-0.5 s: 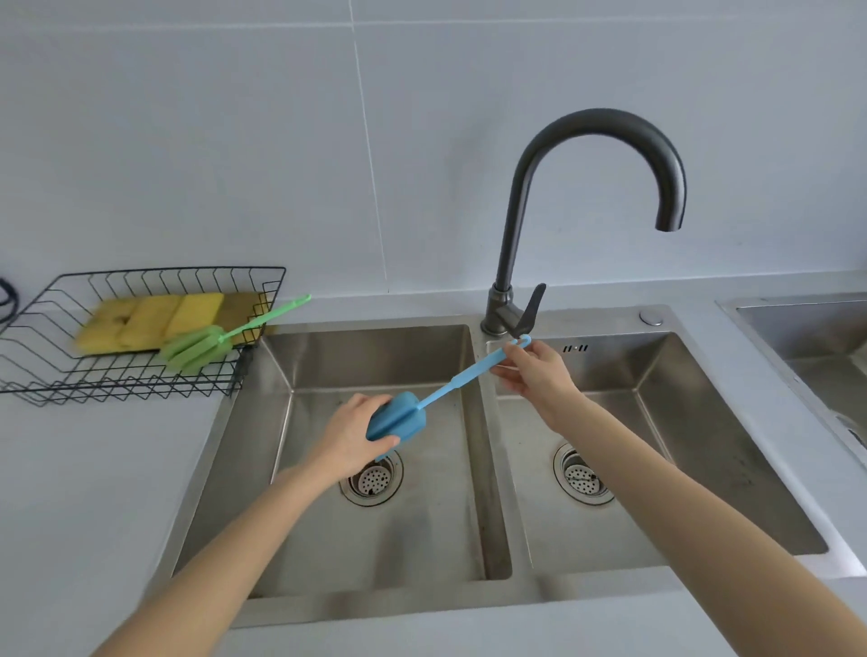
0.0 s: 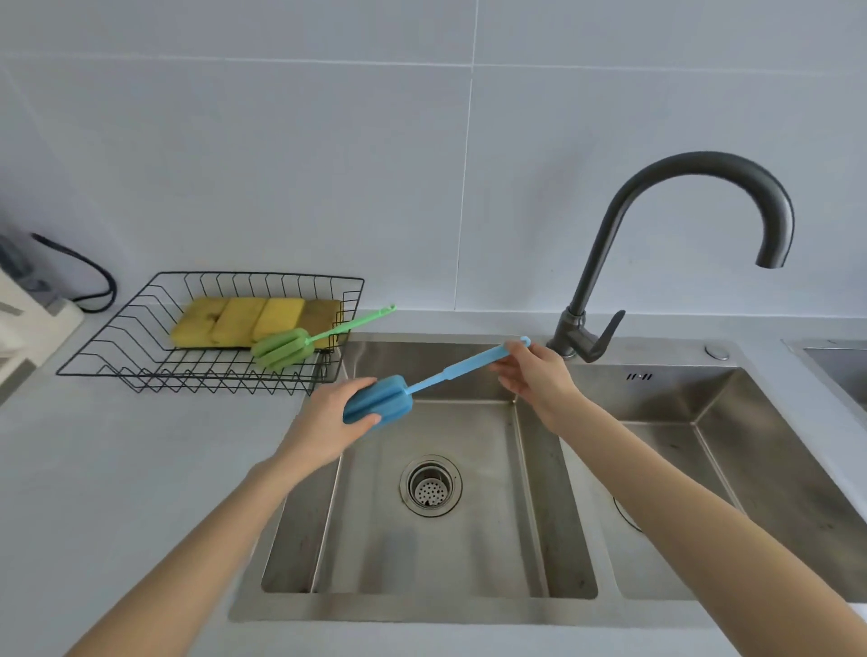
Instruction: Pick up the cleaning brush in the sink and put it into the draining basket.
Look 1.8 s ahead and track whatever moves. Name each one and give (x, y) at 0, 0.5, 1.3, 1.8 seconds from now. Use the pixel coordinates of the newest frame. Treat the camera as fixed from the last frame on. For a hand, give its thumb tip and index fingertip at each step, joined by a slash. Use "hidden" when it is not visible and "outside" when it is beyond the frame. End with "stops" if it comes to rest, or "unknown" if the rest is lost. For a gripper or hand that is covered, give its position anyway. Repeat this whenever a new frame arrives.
blue sponge cleaning brush: (423, 385) (326, 341) (310, 350) (317, 357)
left hand: (378, 410)/(373, 373) (271, 360)/(275, 328) (264, 365)/(270, 342) (268, 370)/(275, 355)
right hand: (508, 340)/(501, 345) (408, 313)/(404, 316) (374, 327)/(372, 330) (369, 334)/(367, 334)

